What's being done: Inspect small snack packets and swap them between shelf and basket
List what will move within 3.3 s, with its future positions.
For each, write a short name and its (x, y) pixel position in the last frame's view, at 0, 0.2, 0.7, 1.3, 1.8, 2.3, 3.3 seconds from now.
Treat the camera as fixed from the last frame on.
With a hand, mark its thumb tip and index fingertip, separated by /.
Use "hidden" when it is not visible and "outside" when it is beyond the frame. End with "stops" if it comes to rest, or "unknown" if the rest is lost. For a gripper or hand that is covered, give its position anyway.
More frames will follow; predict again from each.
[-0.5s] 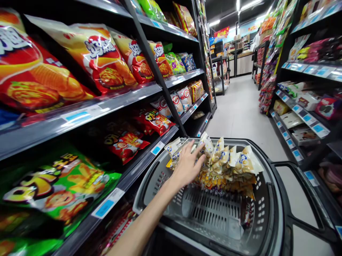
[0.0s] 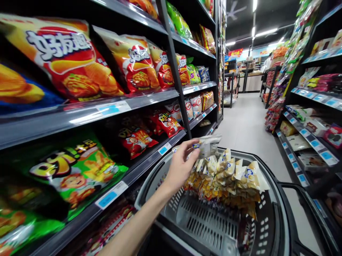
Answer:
small cream and yellow snack packet: (207, 146) (156, 204) outside outside outside outside outside
left hand: (199, 150)/(198, 143) (147, 174)/(146, 172) outside outside outside outside outside

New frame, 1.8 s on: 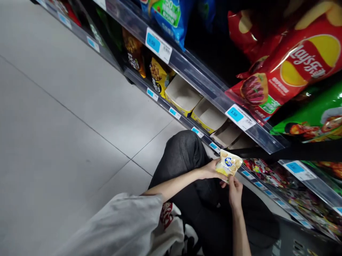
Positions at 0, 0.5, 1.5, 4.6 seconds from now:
small cream and yellow snack packet: (229, 164) (227, 160) (223, 160) (215, 160)
left hand: (229, 180)/(230, 165) (225, 176)/(226, 162) (224, 172)/(224, 161) (200, 113)/(189, 111)
right hand: (230, 176)/(224, 181) (225, 173)/(222, 177) (225, 172)/(220, 172) (219, 171)/(218, 176)

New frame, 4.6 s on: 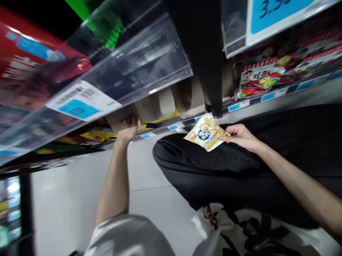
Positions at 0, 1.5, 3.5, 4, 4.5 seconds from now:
small cream and yellow snack packet: (206, 133) (226, 138) hidden hidden hidden
left hand: (144, 115)/(143, 122) (202, 152)/(203, 139) unknown
right hand: (219, 140)/(228, 141) (227, 144)/(229, 138) (220, 142)/(218, 140) stops

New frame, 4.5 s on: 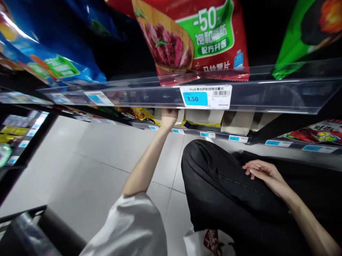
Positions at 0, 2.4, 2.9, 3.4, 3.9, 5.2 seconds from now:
small cream and yellow snack packet: hidden hidden hidden (253, 159) (244, 143) (245, 145)

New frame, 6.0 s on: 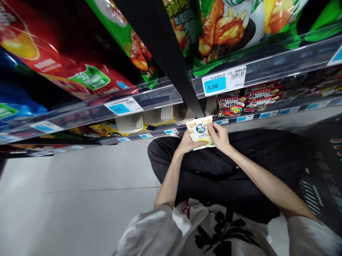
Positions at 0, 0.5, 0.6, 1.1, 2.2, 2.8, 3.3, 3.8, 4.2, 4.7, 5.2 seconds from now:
left hand: (207, 144)/(203, 130) (207, 149)/(205, 132) (206, 148)/(204, 131) (208, 149)/(206, 133) (209, 149)/(207, 132) (209, 147)/(207, 134) (207, 149)/(205, 134) (204, 151)/(201, 134) stops
right hand: (208, 125)/(214, 134) (209, 124)/(216, 135) (208, 124)/(217, 135) (207, 124)/(213, 133) (209, 123)/(217, 133) (213, 121)/(218, 132) (212, 120)/(219, 132) (211, 122)/(220, 133) (211, 121)/(220, 133) (213, 120)/(222, 132) (215, 118)/(222, 131)

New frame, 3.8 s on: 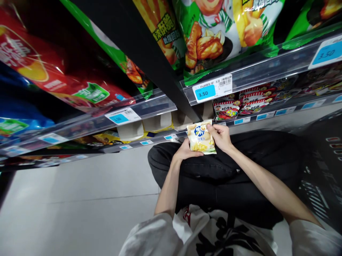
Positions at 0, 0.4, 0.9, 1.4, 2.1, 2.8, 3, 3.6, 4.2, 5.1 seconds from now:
small cream and yellow snack packet: (201, 137) (201, 137) (203, 136) (203, 136) (203, 137) (205, 136) (206, 136) (205, 133) (222, 138) (214, 131)
left hand: (202, 155)/(199, 138) (202, 155)/(199, 138) (204, 153)/(203, 138) (203, 155)/(201, 140) (204, 154)/(200, 139) (206, 152)/(205, 138) (206, 154)/(205, 140) (205, 148)/(205, 138) (204, 149)/(207, 139) (203, 141)/(202, 142)
right hand: (206, 127)/(217, 137) (207, 126)/(216, 136) (208, 124)/(218, 135) (210, 123)/(219, 135) (209, 123)/(209, 125) (209, 122)/(212, 123) (210, 121)/(211, 123) (212, 120)/(213, 120) (218, 120)/(220, 122) (232, 110)/(214, 120)

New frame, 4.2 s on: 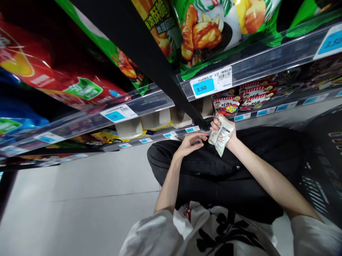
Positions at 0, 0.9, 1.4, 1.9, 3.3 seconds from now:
small cream and yellow snack packet: (222, 134) (213, 128) (213, 127) (213, 129) (216, 132)
left hand: (204, 146)/(206, 136) (203, 139)/(201, 139) (203, 142)/(201, 142) (205, 146)/(200, 145) (207, 150)/(203, 148)
right hand: (218, 117)/(220, 118) (232, 105)/(214, 116) (215, 113)/(214, 117) (224, 109)/(214, 114) (224, 129)/(224, 120)

